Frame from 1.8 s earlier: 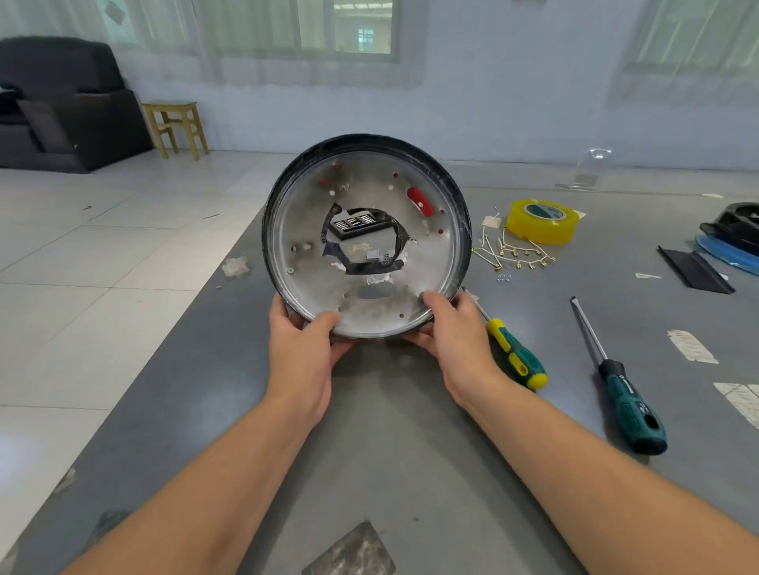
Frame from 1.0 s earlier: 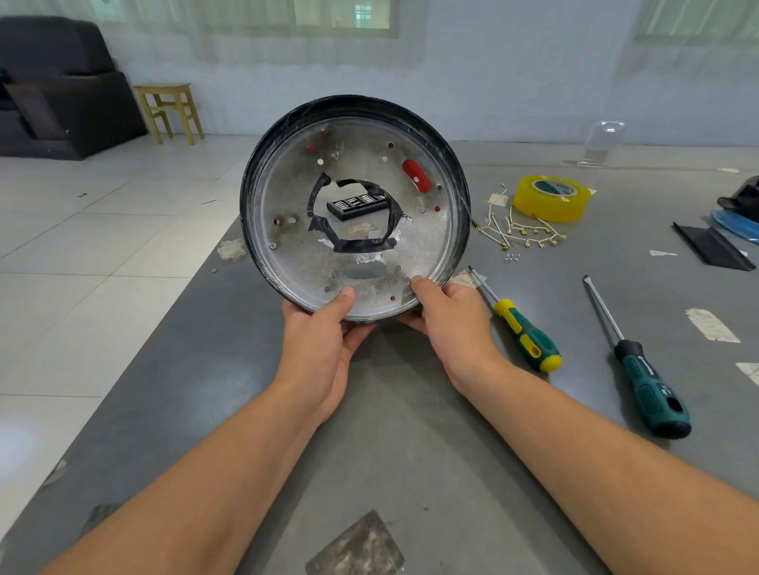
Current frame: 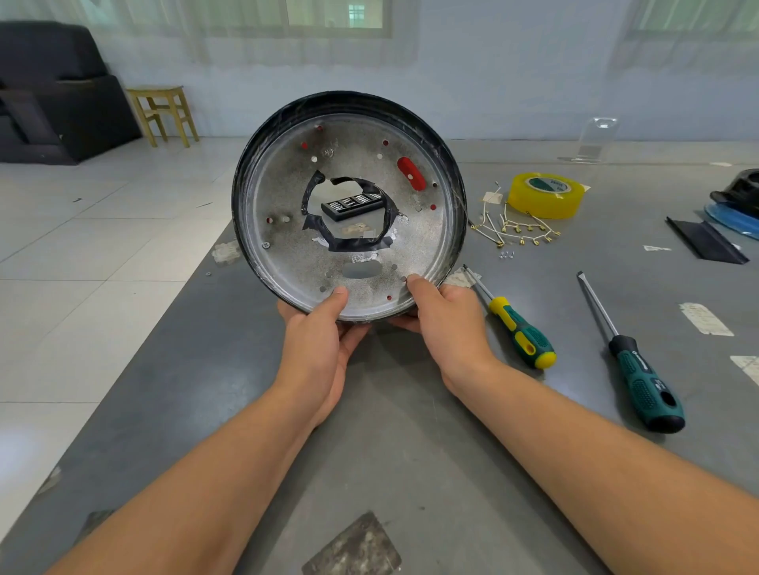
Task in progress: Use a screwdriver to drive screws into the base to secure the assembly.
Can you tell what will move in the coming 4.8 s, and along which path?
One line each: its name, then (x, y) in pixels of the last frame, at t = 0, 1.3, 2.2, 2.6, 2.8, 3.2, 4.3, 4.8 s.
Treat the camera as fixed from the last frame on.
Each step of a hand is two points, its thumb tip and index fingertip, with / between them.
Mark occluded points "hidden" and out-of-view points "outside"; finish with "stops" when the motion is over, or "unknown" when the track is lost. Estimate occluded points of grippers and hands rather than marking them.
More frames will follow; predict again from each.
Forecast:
round metal cooker base with black rim and red shell: (349, 206) (348, 208) (331, 212) (340, 211) (341, 210) (337, 210) (359, 214) (362, 214)
small silver screw: hidden hidden hidden hidden (508, 255) (491, 246) (379, 307) (384, 309)
left hand: (343, 290)/(322, 276) (341, 286)/(317, 277) (326, 286)/(302, 277) (330, 286)/(305, 272) (330, 287)/(306, 274) (327, 285)/(300, 274) (336, 285)/(301, 268) (337, 285)/(302, 267)
right hand: (411, 278)/(391, 291) (419, 263)/(389, 294) (519, 248)/(521, 247) (516, 258)/(515, 249) (516, 253)/(514, 252) (500, 233)/(497, 233) (383, 304)/(379, 302) (386, 300)/(388, 302)

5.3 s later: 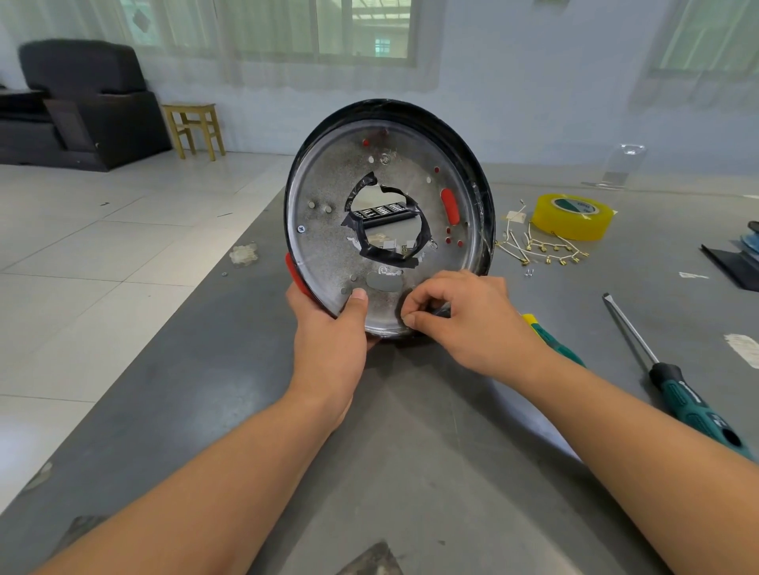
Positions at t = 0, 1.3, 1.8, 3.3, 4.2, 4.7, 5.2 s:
round metal cooker base with black rim and red shell: (389, 219) (392, 225) (388, 225) (319, 209) (342, 208) (354, 213) (359, 217)
yellow and green screwdriver: (542, 333) (542, 333) (542, 333) (424, 357) (421, 358) (446, 382) (445, 380)
small silver screw: (402, 319) (405, 321) (402, 318) (344, 303) (350, 304) (358, 310) (357, 311)
left hand: (356, 291)/(322, 271) (356, 296)/(326, 273) (353, 292)/(319, 269) (301, 285)/(281, 273) (313, 280)/(284, 265) (323, 282)/(292, 262) (326, 281)/(294, 257)
right hand: (407, 310)/(409, 314) (403, 311)/(415, 308) (408, 306)/(407, 309) (416, 355)/(401, 340) (418, 352)/(408, 351) (402, 364)/(415, 362) (405, 372)/(418, 353)

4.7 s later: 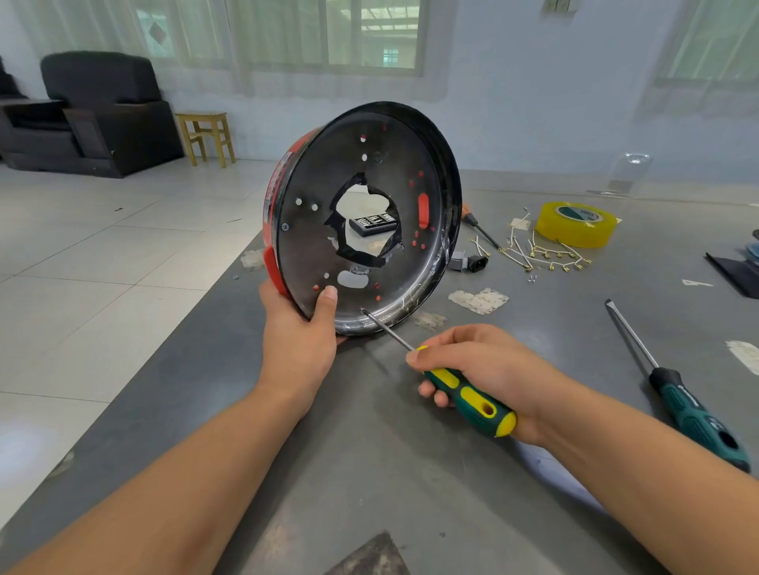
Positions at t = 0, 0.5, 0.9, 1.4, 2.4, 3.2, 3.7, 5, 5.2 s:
round metal cooker base with black rim and red shell: (362, 219) (366, 223) (369, 225) (374, 228) (325, 220) (305, 218) (311, 221) stops
yellow and green screwdriver: (448, 382) (447, 380) (450, 377) (454, 374) (431, 324) (412, 326) (413, 322) (423, 328) (423, 325)
small silver screw: (364, 312) (363, 313) (362, 314) (365, 317) (336, 309) (323, 307) (324, 308) (331, 313) (332, 313)
left hand: (331, 284)/(302, 265) (334, 284)/(304, 261) (330, 287)/(300, 269) (331, 287)/(305, 271) (303, 284)/(278, 271) (282, 277)/(253, 278) (285, 280)/(255, 275) (295, 280)/(265, 280) (294, 279)/(265, 278)
right hand: (407, 364)/(418, 363) (409, 372)/(422, 355) (422, 344)/(426, 349) (425, 347)/(438, 347) (449, 299)/(461, 298) (437, 344)/(448, 322) (453, 322)/(459, 327) (456, 317)/(468, 325) (444, 335)/(459, 316)

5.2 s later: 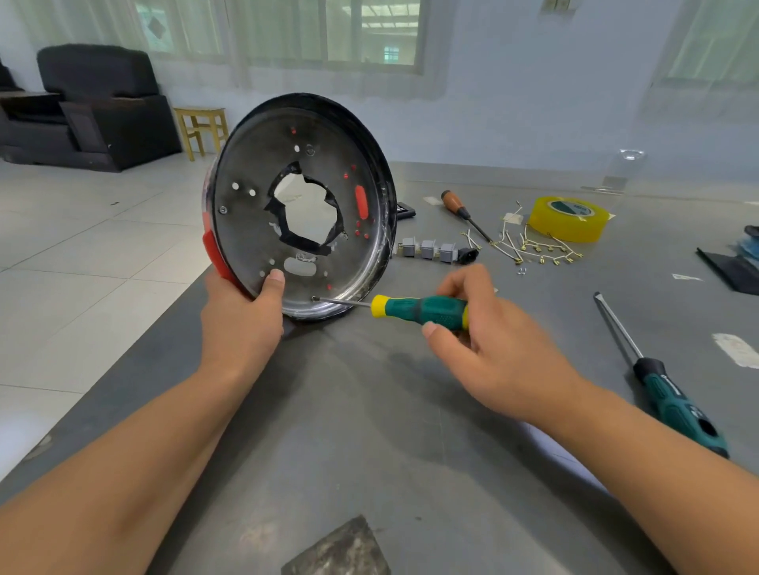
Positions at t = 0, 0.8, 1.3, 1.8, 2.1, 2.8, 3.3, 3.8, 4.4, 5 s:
round metal cooker base with black rim and red shell: (301, 207) (303, 210) (307, 211) (307, 212) (312, 213) (319, 213) (302, 208) (276, 204) (336, 214) (343, 232)
yellow and green screwdriver: (401, 308) (400, 307) (395, 314) (406, 321) (408, 326) (407, 331) (401, 324) (455, 294) (453, 310) (431, 335)
small silver screw: (314, 299) (313, 299) (312, 298) (314, 299) (319, 300) (322, 302) (316, 298) (299, 294) (318, 315) (319, 322)
left hand: (279, 267)/(250, 266) (278, 269)/(248, 268) (281, 269)/(257, 269) (277, 270)/(250, 263) (281, 274)/(254, 266) (288, 275)/(258, 262) (275, 273)/(244, 269) (261, 269)/(229, 271) (234, 242)/(258, 244) (232, 240)/(275, 262)
right hand: (426, 321)/(442, 303) (425, 296)/(450, 301) (419, 299)/(425, 318) (422, 340)/(439, 323) (435, 301)/(426, 334) (416, 313)/(415, 354) (418, 310)/(418, 356) (466, 297)/(474, 304) (467, 278)/(472, 270) (405, 349)/(419, 325)

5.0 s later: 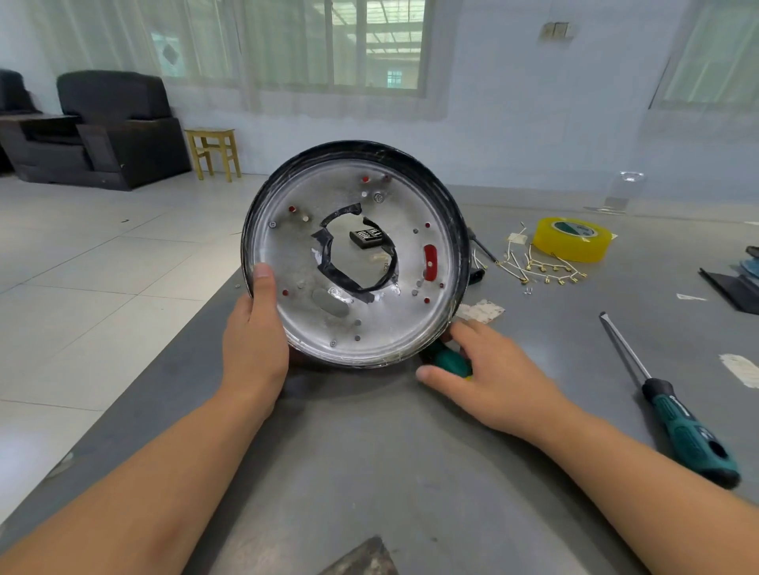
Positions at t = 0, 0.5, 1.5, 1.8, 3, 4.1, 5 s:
round metal cooker base with black rim and red shell: (356, 254) (347, 249) (388, 279) (390, 250) (359, 250) (384, 249) (385, 237)
yellow and green screwdriver: (441, 354) (502, 327) (511, 335) stops
small silver screw: (332, 341) (328, 337) (329, 360) (300, 283) (265, 267) (293, 264) (288, 251)
left hand: (253, 263)/(289, 282) (246, 261)/(281, 276) (262, 247)/(320, 269) (288, 282)/(351, 278) (270, 269)/(318, 267) (270, 272)/(350, 275) (389, 325)/(369, 305)
right hand: (416, 368)/(429, 344) (520, 328)/(507, 310) (474, 287)/(454, 305) (446, 322)/(434, 312) (403, 346)/(387, 359) (416, 345)/(413, 351) (411, 352)/(401, 365)

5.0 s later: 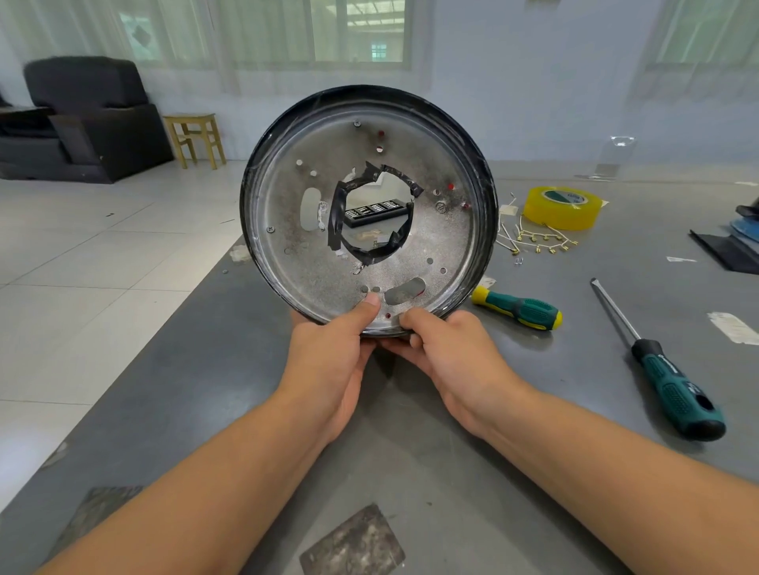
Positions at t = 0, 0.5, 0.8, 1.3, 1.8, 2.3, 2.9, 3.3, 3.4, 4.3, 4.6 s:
round metal cooker base with black rim and red shell: (369, 211) (367, 211) (368, 211) (364, 209) (337, 201) (334, 207) (334, 208) (331, 208) (336, 209) (351, 215) (357, 215)
small silver screw: (270, 230) (271, 229) (271, 227) (265, 226) (243, 220) (245, 220) (246, 220) (243, 220) (247, 218) (261, 214) (266, 212)
small silver screw: hidden hidden hidden hidden hidden hidden (513, 261) (492, 212) (453, 229) (360, 307) (355, 311)
left hand: (378, 301)/(357, 282) (376, 301)/(356, 281) (379, 303)/(361, 280) (373, 304)/(357, 281) (350, 288)/(322, 265) (344, 286)/(311, 265) (345, 288)/(313, 265) (344, 287)/(308, 268) (344, 289)/(310, 270) (350, 296)/(321, 276) (352, 298)/(322, 275)
right hand: (402, 326)/(392, 340) (398, 323)/(384, 325) (399, 322)/(389, 329) (392, 322)/(375, 321) (455, 238)/(456, 288) (522, 267)/(524, 254) (517, 258)/(514, 259) (502, 211)/(497, 210) (463, 230)/(457, 226) (364, 306)/(362, 304) (358, 305)/(357, 309)

